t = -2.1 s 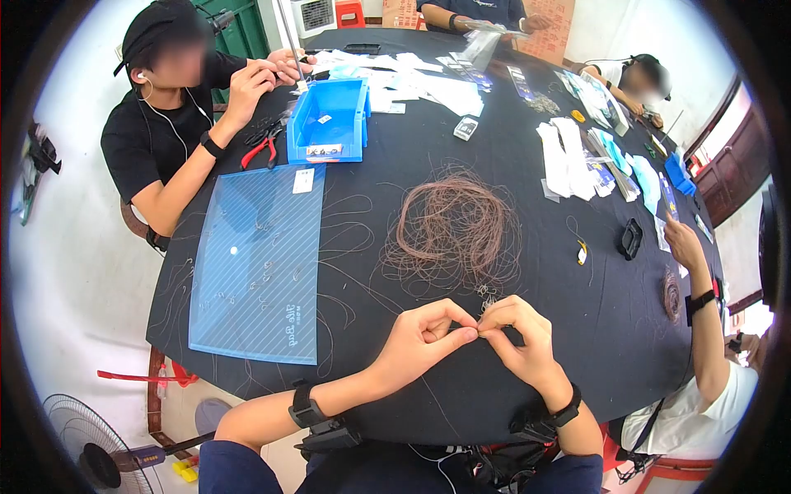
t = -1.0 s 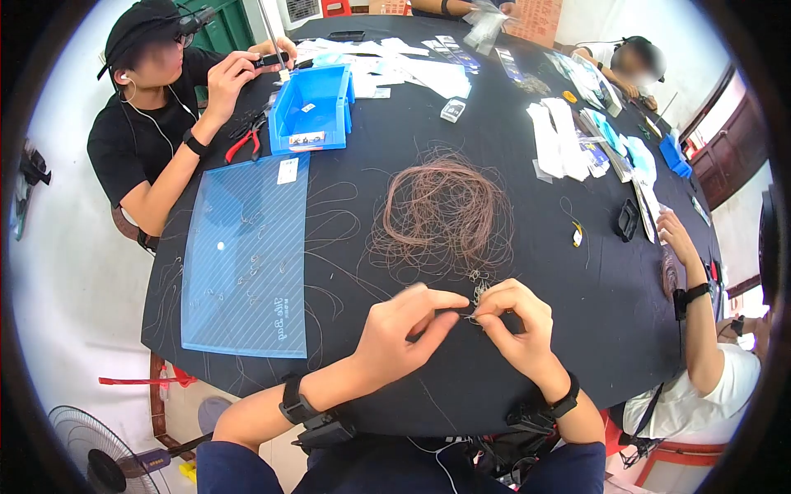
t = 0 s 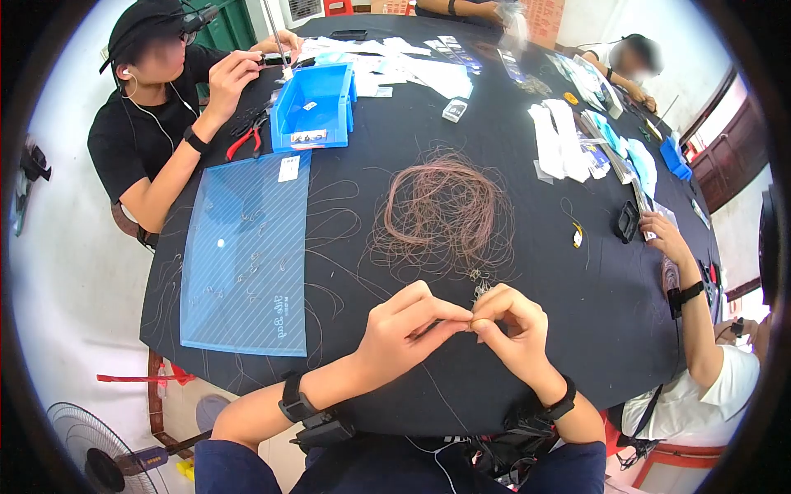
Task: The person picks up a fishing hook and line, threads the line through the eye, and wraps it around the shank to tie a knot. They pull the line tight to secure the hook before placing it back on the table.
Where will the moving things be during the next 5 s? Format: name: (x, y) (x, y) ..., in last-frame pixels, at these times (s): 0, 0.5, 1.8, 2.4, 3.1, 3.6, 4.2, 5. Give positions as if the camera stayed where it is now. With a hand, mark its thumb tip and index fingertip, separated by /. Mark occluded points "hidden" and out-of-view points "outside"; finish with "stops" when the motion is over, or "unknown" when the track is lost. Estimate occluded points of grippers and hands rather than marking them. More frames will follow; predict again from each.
small metal fishing hook: (472, 322) (467, 316) (435, 276) (380, 227) (460, 319) (464, 369) (468, 376) (468, 339)
strand of thin brown fishing line: (436, 387) (428, 388) (481, 279) (455, 277) (471, 317) (475, 360) (474, 369) (468, 345)
left hand: (459, 323)/(465, 310) (452, 315)/(456, 309) (423, 278)/(424, 272) (368, 231)/(367, 225) (447, 319)/(451, 315) (453, 368)/(460, 364) (453, 376)/(459, 375) (453, 347)/(455, 340)
right hand: (469, 326)/(474, 319) (474, 322)/(474, 318) (602, 289)/(575, 306) (604, 258)/(593, 257) (488, 313)/(505, 294) (487, 367)/(503, 341) (481, 377)/(497, 353) (464, 335)/(461, 330)

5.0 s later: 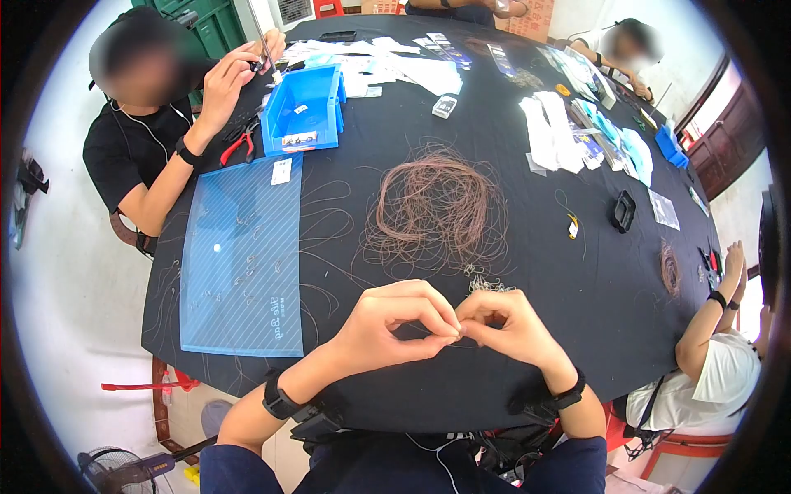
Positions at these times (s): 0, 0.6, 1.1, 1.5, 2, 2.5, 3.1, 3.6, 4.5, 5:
small metal fishing hook: (460, 333) (448, 307) (466, 346) (450, 312) (467, 354) (455, 318) (465, 334) (456, 321) (448, 313) (448, 314)
strand of thin brown fishing line: (461, 340) (453, 325) (464, 322) (447, 328) (466, 330) (454, 333) (473, 331) (458, 335) (450, 326) (448, 327)
left hand: (445, 342)/(446, 335) (439, 312)/(437, 306) (456, 349)/(452, 344) (440, 314)/(438, 308) (458, 352)/(451, 347) (443, 320)/(445, 314) (454, 337)/(452, 329) (445, 324)/(445, 317) (437, 314)/(434, 310) (436, 314)/(433, 310)
right hand: (457, 330)/(454, 325) (460, 349)/(457, 344) (469, 311)/(471, 307) (450, 359)/(449, 352) (474, 313)/(473, 311) (455, 365)/(452, 360) (484, 326)/(482, 324) (466, 354)/(459, 351) (476, 350)/(469, 346) (475, 347)/(468, 343)

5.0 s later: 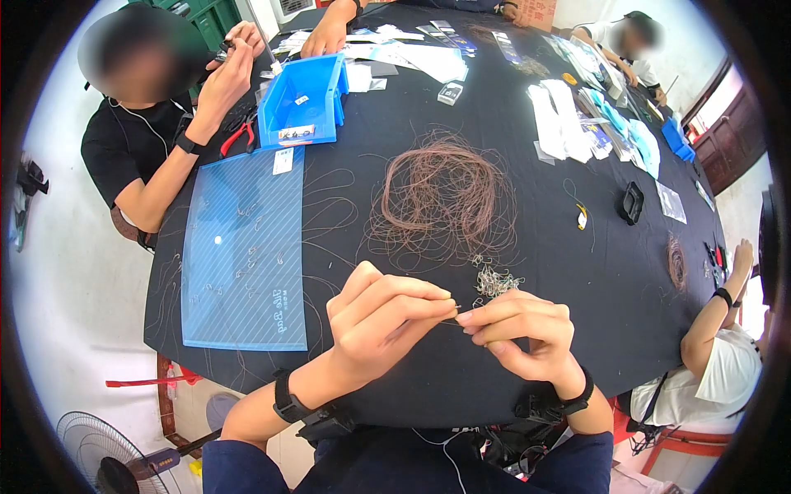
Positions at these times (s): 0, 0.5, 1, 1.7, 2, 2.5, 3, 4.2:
small metal fishing hook: (457, 309) (455, 309) (457, 310) (453, 300) (451, 299) (474, 329) (458, 302) (462, 310)
strand of thin brown fishing line: (457, 322) (456, 323) (459, 325) (472, 319) (483, 315) (481, 321) (481, 309) (486, 316)
left hand: (445, 308)/(442, 304) (446, 308)/(439, 305) (446, 309)/(440, 307) (440, 298)/(439, 294) (436, 296)/(437, 295) (457, 328)/(460, 323) (444, 301)/(447, 299) (447, 314)/(451, 310)
right hand: (485, 342)/(478, 339) (487, 342)/(480, 338) (493, 338)/(484, 337) (507, 339)/(502, 343) (548, 319)/(533, 326) (491, 303)/(487, 304) (514, 282)/(510, 291) (521, 301)/(519, 305)

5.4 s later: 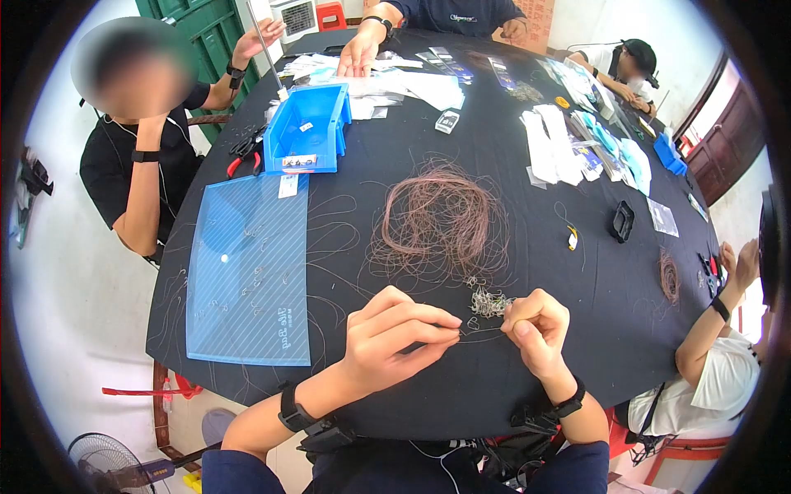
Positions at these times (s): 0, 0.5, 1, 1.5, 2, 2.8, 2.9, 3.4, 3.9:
small metal fishing hook: (461, 335) (454, 327) (452, 321) (455, 322) (457, 325) (466, 343) (468, 347) (466, 352) (457, 329)
strand of thin brown fishing line: (482, 337) (455, 330) (449, 333) (449, 336) (461, 343) (484, 332) (486, 329) (465, 343) (455, 345)
left hand: (447, 336)/(451, 334) (444, 327)/(442, 326) (441, 323)/(439, 323) (444, 325)/(442, 325) (448, 327)/(445, 325) (454, 341)/(449, 340) (457, 348)/(454, 345) (457, 355)/(455, 351) (446, 332)/(447, 328)
right hand: (514, 322)/(511, 327) (458, 338)/(457, 331) (459, 349)/(455, 343) (448, 367)/(446, 360) (470, 371)/(472, 372) (507, 320)/(504, 319) (508, 309)/(505, 308) (461, 338)/(459, 333) (455, 380)/(455, 381)

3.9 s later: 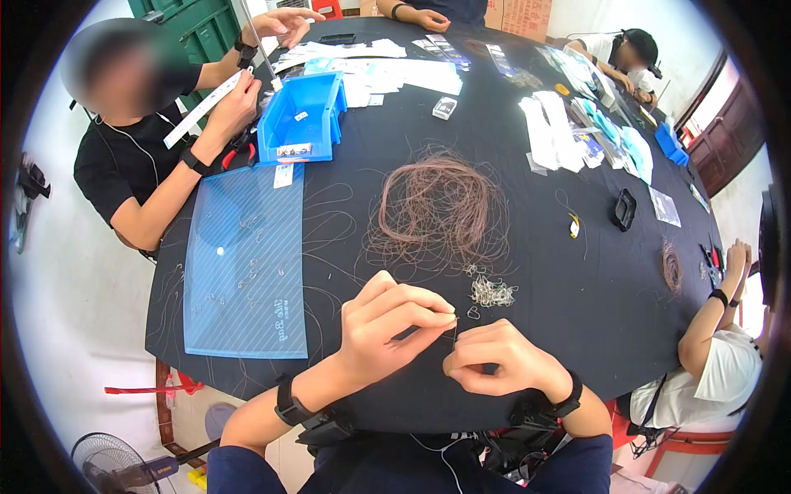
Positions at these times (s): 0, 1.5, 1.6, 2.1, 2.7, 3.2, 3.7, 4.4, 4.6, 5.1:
small metal fishing hook: (456, 320) (460, 337) (457, 329) (464, 329) (475, 361) (461, 330) (470, 349) (458, 321) (463, 330) (471, 360)
strand of thin brown fishing line: (455, 336) (458, 341) (451, 340) (466, 344) (479, 337) (456, 342) (473, 336) (453, 336) (462, 343) (464, 337)
left hand: (445, 323)/(445, 319) (448, 338)/(450, 334) (446, 329)/(446, 326) (447, 329)/(453, 327) (462, 357)/(462, 357) (450, 330)/(450, 326) (455, 346)/(454, 345) (446, 322)/(447, 318) (452, 331)/(451, 326) (462, 361)/(459, 353)
right hand: (455, 373)/(455, 373) (450, 352)/(449, 345) (445, 363)/(446, 355) (473, 364)/(469, 360) (489, 319)/(486, 317) (454, 367)/(451, 364) (480, 329)/(477, 327) (454, 364)/(450, 361) (463, 365)/(461, 365) (462, 332)/(456, 330)

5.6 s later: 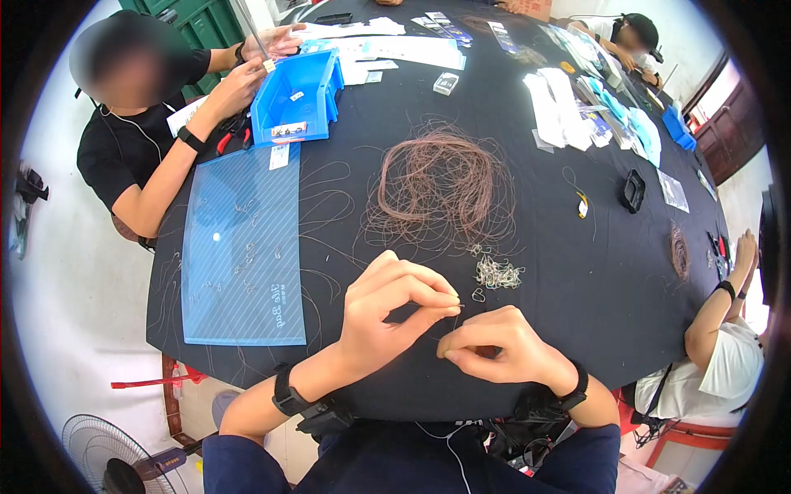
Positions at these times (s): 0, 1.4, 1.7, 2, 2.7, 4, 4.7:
small metal fishing hook: (461, 306) (470, 324) (478, 347) (458, 311) (478, 339) (474, 350) (470, 332)
strand of thin brown fishing line: (454, 325) (459, 344) (471, 323) (452, 328) (490, 318) (471, 339) (480, 352)
left hand: (450, 309)/(448, 304) (454, 322)/(455, 319) (465, 341)/(462, 335) (444, 309)/(446, 308) (459, 338)/(465, 333) (467, 350)/(463, 338) (460, 338)/(458, 327)
right hand: (451, 355)/(445, 351) (469, 364)/(468, 371) (469, 297)/(466, 298) (448, 358)/(447, 356) (506, 303)/(502, 309) (458, 328)/(451, 328) (497, 367)/(491, 363)

